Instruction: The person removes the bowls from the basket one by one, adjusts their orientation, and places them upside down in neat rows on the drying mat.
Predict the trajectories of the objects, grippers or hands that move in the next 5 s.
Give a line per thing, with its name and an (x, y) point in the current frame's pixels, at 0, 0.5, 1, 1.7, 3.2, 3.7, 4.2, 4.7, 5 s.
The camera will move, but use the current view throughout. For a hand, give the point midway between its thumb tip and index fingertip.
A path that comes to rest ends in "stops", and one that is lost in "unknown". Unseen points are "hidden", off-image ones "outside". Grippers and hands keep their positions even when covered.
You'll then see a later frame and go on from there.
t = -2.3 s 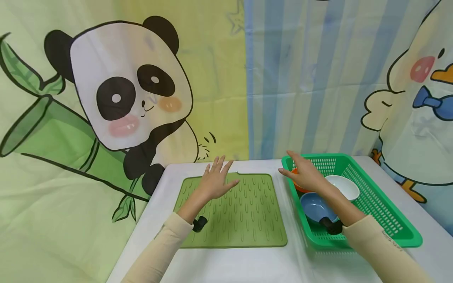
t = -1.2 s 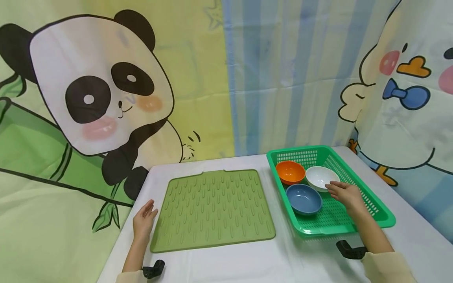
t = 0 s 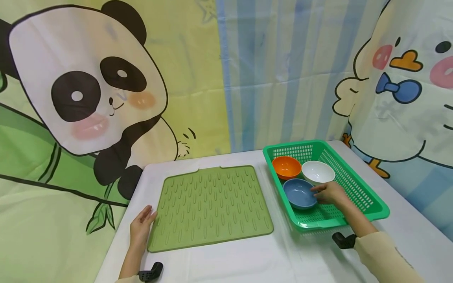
blue bowl: (300, 194) (300, 193) (300, 193) (301, 194) (276, 186) (264, 189) (256, 193) (252, 197) (251, 197)
left hand: (150, 210) (150, 209) (151, 210) (152, 214) (152, 216) (165, 201) (227, 199) (237, 201) (239, 199)
right hand: (314, 196) (314, 196) (314, 197) (315, 197) (290, 181) (277, 185) (270, 187) (266, 190) (265, 190)

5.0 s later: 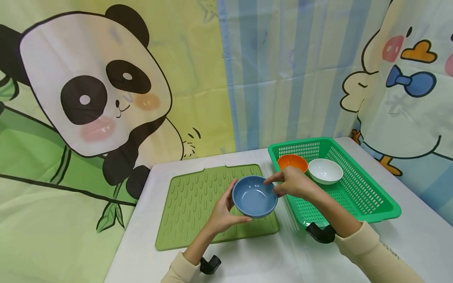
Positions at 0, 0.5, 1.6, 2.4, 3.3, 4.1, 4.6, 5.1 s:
blue bowl: (255, 197) (253, 196) (249, 193) (253, 195) (253, 194) (252, 187) (251, 201) (253, 211)
left hand: (242, 199) (242, 198) (236, 194) (240, 196) (238, 197) (225, 193) (234, 199) (244, 209)
right hand: (269, 189) (268, 189) (270, 193) (269, 194) (269, 193) (266, 189) (264, 195) (263, 205)

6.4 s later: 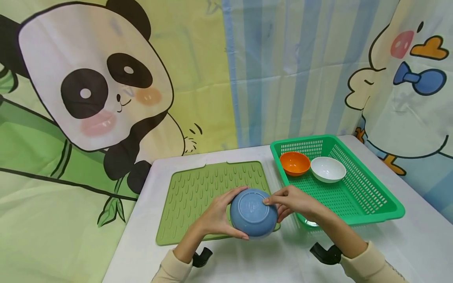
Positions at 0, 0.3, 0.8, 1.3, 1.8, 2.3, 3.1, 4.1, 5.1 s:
blue bowl: (253, 213) (249, 209) (245, 205) (244, 206) (233, 208) (203, 196) (197, 187) (198, 192) (198, 193)
left hand: (248, 214) (242, 209) (238, 206) (238, 207) (227, 209) (197, 196) (191, 187) unknown
right hand: (263, 204) (260, 194) (253, 198) (248, 204) (237, 206) (206, 193) (197, 184) (199, 189) (199, 189)

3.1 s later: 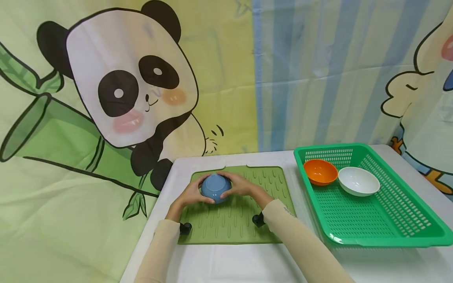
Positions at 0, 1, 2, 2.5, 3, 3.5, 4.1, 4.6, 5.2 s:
right hand: (216, 185) (218, 190) (218, 190) (226, 175) (295, 139) (332, 155) (327, 161) (329, 165) (331, 163)

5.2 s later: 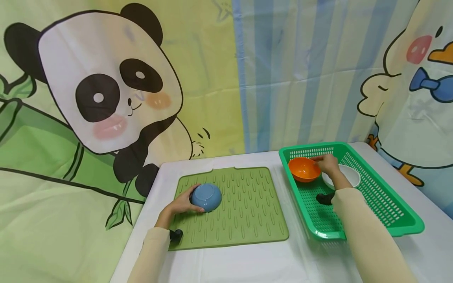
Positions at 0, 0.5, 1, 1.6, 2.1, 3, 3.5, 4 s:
orange bowl: (304, 170) (307, 159) (294, 151) (270, 167) (253, 181) (249, 184) (247, 182) (241, 177)
left hand: (200, 197) (199, 197) (199, 196) (220, 187) (239, 185) (240, 185) (237, 182) (233, 177)
right hand: (314, 162) (318, 151) (303, 141) (276, 154) (258, 166) (254, 170) (261, 160) (257, 182)

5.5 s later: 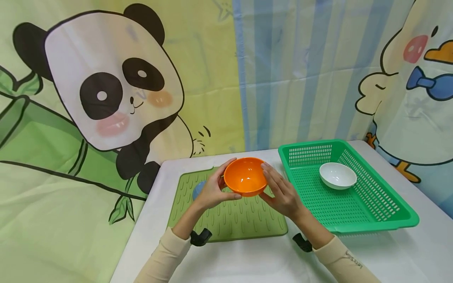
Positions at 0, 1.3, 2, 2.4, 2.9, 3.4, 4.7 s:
orange bowl: (246, 177) (256, 192) (257, 200) (257, 199) (251, 193) (248, 192) (250, 187)
left hand: (238, 177) (244, 190) (249, 199) (249, 199) (243, 194) (240, 193) (244, 186)
right hand: (258, 182) (264, 183) (263, 190) (262, 189) (256, 187) (251, 191) (252, 185)

